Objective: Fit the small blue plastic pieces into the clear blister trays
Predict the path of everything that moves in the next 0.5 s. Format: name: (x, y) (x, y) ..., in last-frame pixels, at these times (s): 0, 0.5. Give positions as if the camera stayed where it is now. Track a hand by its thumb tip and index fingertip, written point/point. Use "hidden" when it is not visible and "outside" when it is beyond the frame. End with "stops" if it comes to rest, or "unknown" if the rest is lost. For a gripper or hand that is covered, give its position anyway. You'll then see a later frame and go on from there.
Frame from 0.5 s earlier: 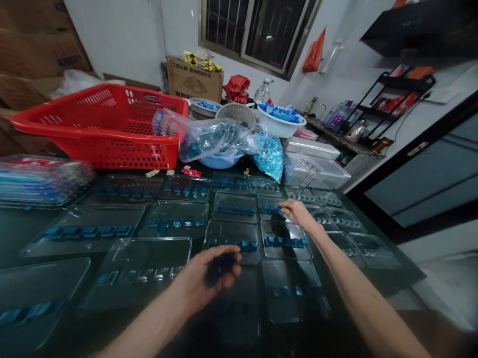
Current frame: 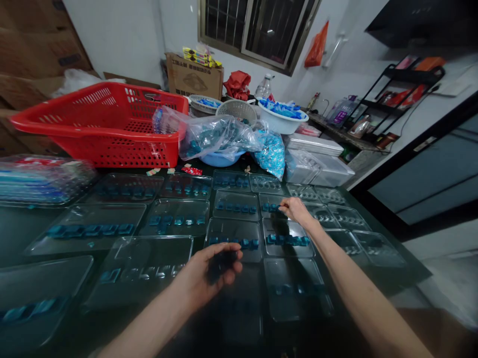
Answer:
left hand: (228, 244)/(237, 246) (220, 236)/(234, 241)
right hand: (278, 206)/(282, 208) (247, 243)/(240, 231)

